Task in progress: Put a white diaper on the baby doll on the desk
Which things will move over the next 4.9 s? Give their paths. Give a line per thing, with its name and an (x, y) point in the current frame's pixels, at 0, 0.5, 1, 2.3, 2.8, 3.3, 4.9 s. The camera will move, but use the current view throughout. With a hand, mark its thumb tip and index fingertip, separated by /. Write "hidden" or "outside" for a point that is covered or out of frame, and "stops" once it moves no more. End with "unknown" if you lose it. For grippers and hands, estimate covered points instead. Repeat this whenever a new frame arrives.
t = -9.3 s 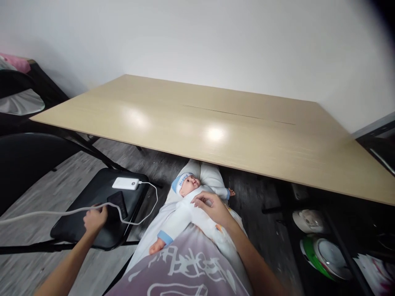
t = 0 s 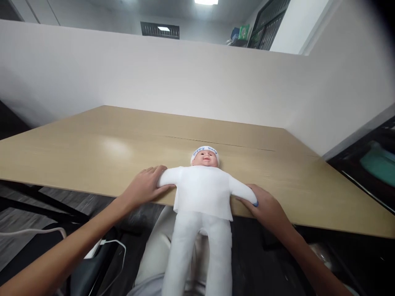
baby doll in white outfit: (203, 201) (202, 156) (201, 142) stops
white diaper: (199, 251) (199, 251) (199, 251) (199, 251) (199, 251) (215, 267) (198, 213)
left hand: (174, 185)/(168, 175) (181, 150)/(175, 146) (178, 139)/(174, 134) (164, 137)/(164, 140) (192, 236)/(191, 244) (207, 243)/(204, 241) unknown
right hand: (240, 195)/(241, 191) (225, 156)/(227, 156) (220, 143)/(223, 142) (238, 145)/(236, 145) (220, 232)/(217, 234) (212, 236)/(208, 229) (191, 212)/(187, 190)

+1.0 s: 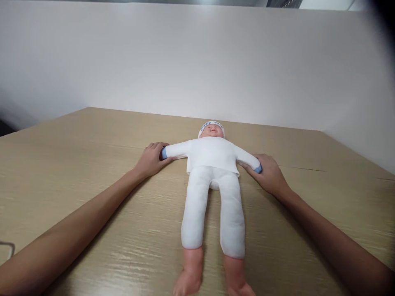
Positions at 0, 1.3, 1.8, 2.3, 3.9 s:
baby doll in white outfit: (213, 163) (215, 166) (219, 177) stops
left hand: (176, 158)/(170, 148) (153, 157)/(156, 159) outside outside unknown
right hand: (244, 165)/(247, 161) (285, 178)/(278, 173) outside outside outside

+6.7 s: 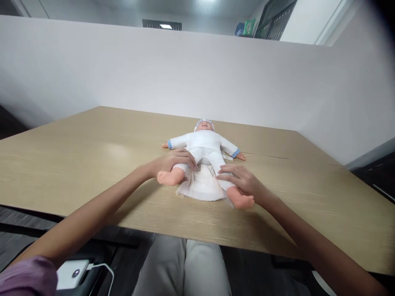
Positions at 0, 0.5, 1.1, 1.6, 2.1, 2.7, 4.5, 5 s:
white diaper: (202, 181) (202, 181) (204, 180) (204, 153) (204, 157) (206, 163) (198, 160) (199, 160)
left hand: (188, 179)/(196, 173) (180, 183)/(195, 178) (192, 191)/(196, 179) (200, 135)/(197, 138) (192, 140)/(191, 141) (224, 155)/(220, 149) (178, 159)/(171, 160) (182, 140)/(179, 149)
right hand: (229, 176)/(217, 178) (229, 184)/(218, 183) (218, 193)/(213, 184) (217, 141)/(215, 144) (222, 149)/(223, 151) (229, 165)/(236, 168) (197, 148)/(202, 149) (191, 148)/(199, 148)

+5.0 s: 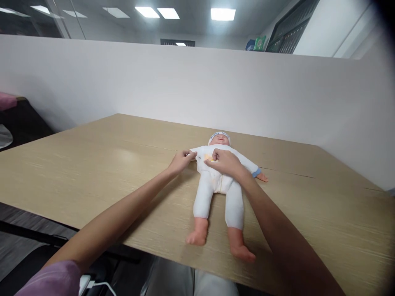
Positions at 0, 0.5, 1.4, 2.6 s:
left hand: (199, 152)/(195, 161) (209, 154)/(208, 155) (219, 188)/(209, 187) (218, 185)/(207, 175)
right hand: (207, 161)/(216, 161) (211, 155)/(215, 161) (226, 193)/(230, 197) (228, 187)/(236, 184)

